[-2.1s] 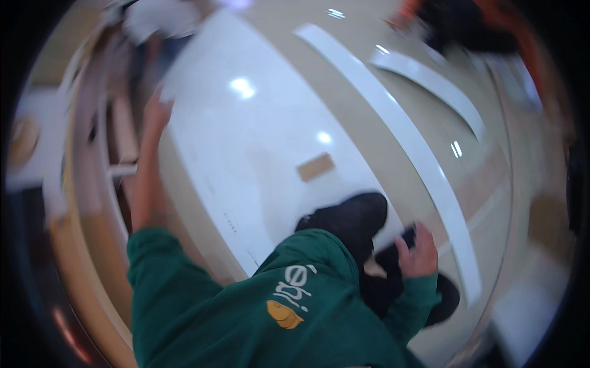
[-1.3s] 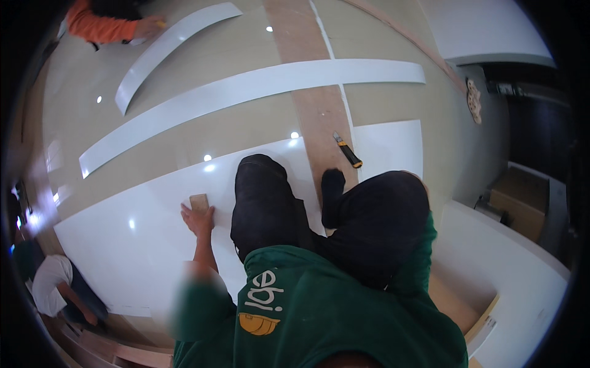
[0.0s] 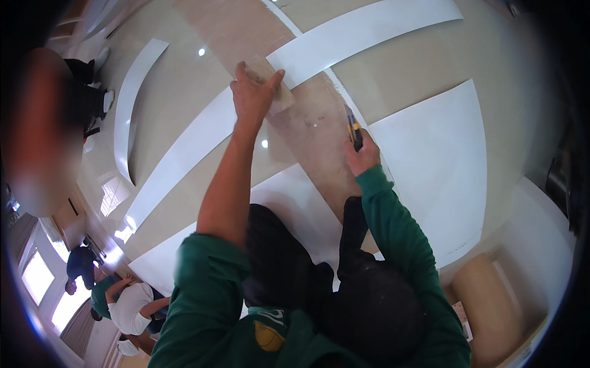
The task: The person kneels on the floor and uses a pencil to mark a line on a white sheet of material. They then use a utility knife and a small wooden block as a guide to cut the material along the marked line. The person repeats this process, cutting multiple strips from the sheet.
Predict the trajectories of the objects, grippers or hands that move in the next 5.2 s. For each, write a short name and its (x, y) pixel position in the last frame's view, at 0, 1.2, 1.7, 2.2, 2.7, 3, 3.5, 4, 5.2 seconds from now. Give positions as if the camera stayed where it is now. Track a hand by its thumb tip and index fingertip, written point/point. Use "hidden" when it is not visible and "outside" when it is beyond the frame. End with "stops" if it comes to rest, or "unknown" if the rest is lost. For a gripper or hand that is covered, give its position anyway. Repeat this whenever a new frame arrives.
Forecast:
small wooden block: (270, 85) (295, 65) (295, 64) (298, 64) (298, 63) (297, 63) (296, 64) (295, 64) (290, 65)
yellow and black utility knife: (354, 131) (316, 84) stops
left hand: (282, 78)/(240, 67) (285, 109)/(259, 58) stops
right hand: (345, 140)/(353, 134) (295, 96)/(302, 92) (296, 96)/(300, 91) (298, 94)/(303, 93) stops

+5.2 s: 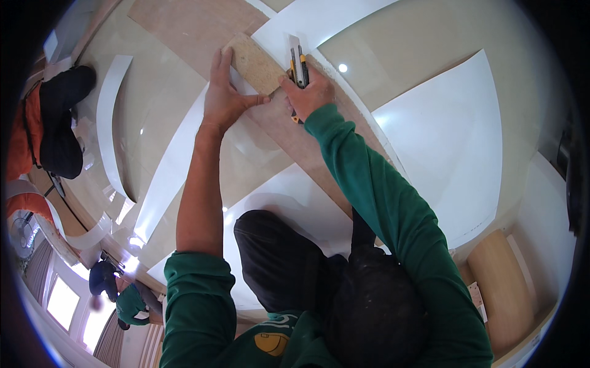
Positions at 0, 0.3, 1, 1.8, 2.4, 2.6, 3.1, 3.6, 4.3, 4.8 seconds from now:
yellow and black utility knife: (299, 73) (299, 73) (297, 73) (298, 74) (301, 74) (298, 75) (304, 73) (304, 73) (279, 56) (276, 53)
left hand: (268, 101)/(230, 51) (268, 101)/(230, 51) (268, 102)/(229, 52) (268, 102)/(230, 52) (248, 64)/(214, 45) (241, 48)/(221, 44) (244, 45)/(227, 46) (243, 47)/(227, 48) (247, 52)/(234, 53) (248, 51)/(234, 51)
right hand: (282, 80)/(291, 80) (282, 81)/(291, 80) (282, 82)/(289, 81) (281, 82)/(290, 82) (285, 81)/(293, 84) (285, 83)/(292, 85) (285, 81)/(294, 85) (285, 81)/(292, 84) (281, 66)/(294, 64) (282, 64)/(292, 60)

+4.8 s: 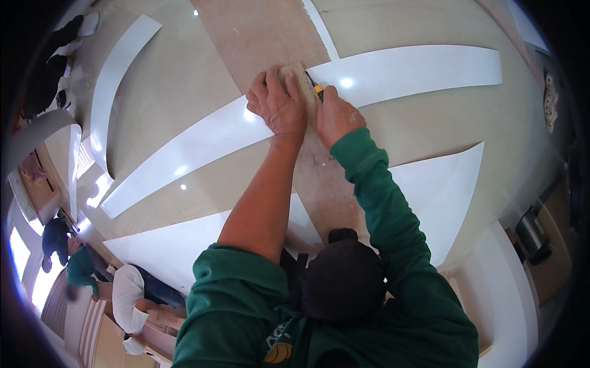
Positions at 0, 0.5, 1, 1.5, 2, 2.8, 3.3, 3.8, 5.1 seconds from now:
small wooden block: (299, 86) (300, 91) (302, 94) (302, 91) (301, 89) (306, 97) (301, 95) stops
yellow and black utility knife: (318, 89) (320, 100) (334, 139) (323, 94) (319, 91) (336, 143) (321, 98) (319, 97) (328, 106)
right hand: (320, 104)/(328, 102) (324, 114)/(331, 112) (333, 151)/(343, 150) (322, 108)/(332, 106) (323, 107)/(329, 104) (334, 151)/(344, 152) (320, 110)/(330, 111) (316, 110)/(328, 109) (326, 124)/(337, 123)

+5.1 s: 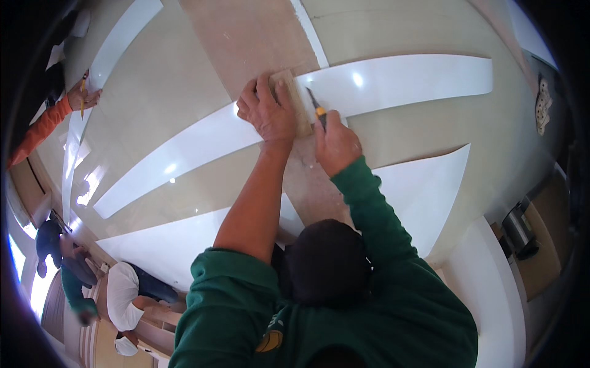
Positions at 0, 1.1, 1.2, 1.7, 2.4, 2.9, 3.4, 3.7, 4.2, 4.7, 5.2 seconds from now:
small wooden block: (293, 103) (292, 106) (291, 107) (299, 108) (304, 98) (290, 100) (275, 103) (275, 103) (267, 97) (266, 114) (377, 172)
yellow and black utility knife: (320, 112) (350, 165) (365, 161) (427, 147) (423, 177) (350, 226) (370, 190) (362, 176) (288, 99) (272, 118) (380, 182)
long white laminate strip: (266, 111) (266, 111) (266, 111) (266, 111) (266, 111) (266, 111) (266, 111) (266, 111) (171, 188) (184, 172) (197, 184)
shorter white laminate piece: hidden hidden hidden (423, 91) (395, 91) (299, 132) (130, 96) (140, 107) (143, 98) stops
left hand: (283, 89)/(269, 80) (280, 89)/(266, 80) (279, 91)/(265, 81) (288, 90)/(275, 80) (295, 82)/(274, 69) (261, 226)/(270, 186) (112, 178)/(115, 170) (97, 195)/(104, 181) (194, 165)/(168, 145) (191, 162)/(169, 128) (192, 160)/(181, 145)
right hand: (318, 129)/(328, 128) (347, 163)/(350, 165) (356, 160)/(357, 164) (412, 121)/(418, 124) (432, 154)/(430, 144) (337, 212)/(341, 200) (354, 196)/(360, 191) (351, 188)/(363, 176) (277, 120)/(301, 94) (267, 144)/(292, 116) (362, 186)/(389, 174)

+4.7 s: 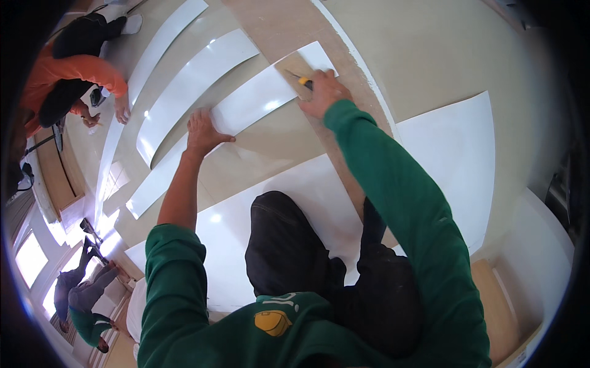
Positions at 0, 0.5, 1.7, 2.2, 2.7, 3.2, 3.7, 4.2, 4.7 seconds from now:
small wooden block: (297, 74) (409, 125) (393, 124) (330, 77) stops
yellow and black utility knife: (303, 81) (415, 140) (404, 145) (335, 102) (332, 104) stops
long white laminate strip: (224, 115) (231, 127) (329, 83) (342, 71) stops
left hand: (230, 139)/(210, 105) (231, 130)/(221, 119) (287, 133)/(278, 93) (305, 106)/(285, 73) (315, 79)/(299, 60) (317, 83)/(298, 63) stops
right hand: (301, 103)/(320, 80) (400, 146)/(422, 132) (383, 151)/(406, 133) (331, 112)/(353, 91) (330, 116)/(347, 91) stops

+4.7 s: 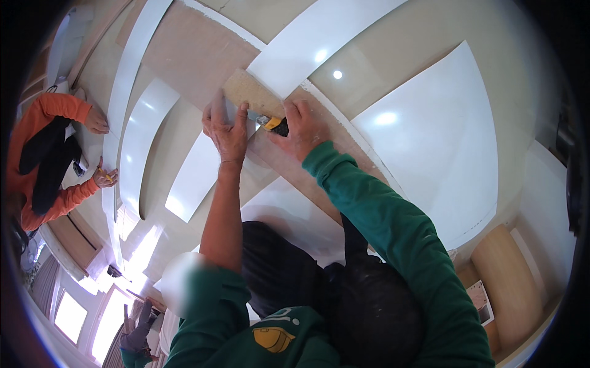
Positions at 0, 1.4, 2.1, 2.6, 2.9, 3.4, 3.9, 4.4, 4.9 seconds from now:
small wooden block: (254, 95) (256, 95) (258, 97) (264, 104) (264, 104) (264, 97) (259, 95) stops
yellow and black utility knife: (271, 123) (271, 123) (272, 124) (300, 109) (298, 94) (298, 98) (272, 87) (269, 87) (265, 86)
left hand: (248, 106)/(221, 92) (235, 91)/(229, 87) (242, 71)/(236, 71) (241, 71)/(238, 70) (243, 72)/(238, 70) (243, 71)/(234, 73) (244, 76)/(237, 83) stops
right hand: (273, 136)/(286, 103) (273, 134)/(285, 104) (271, 135)/(285, 105) (288, 123)/(305, 109) (278, 109)/(300, 105) (282, 112)/(300, 100) (270, 93)/(283, 90) stops

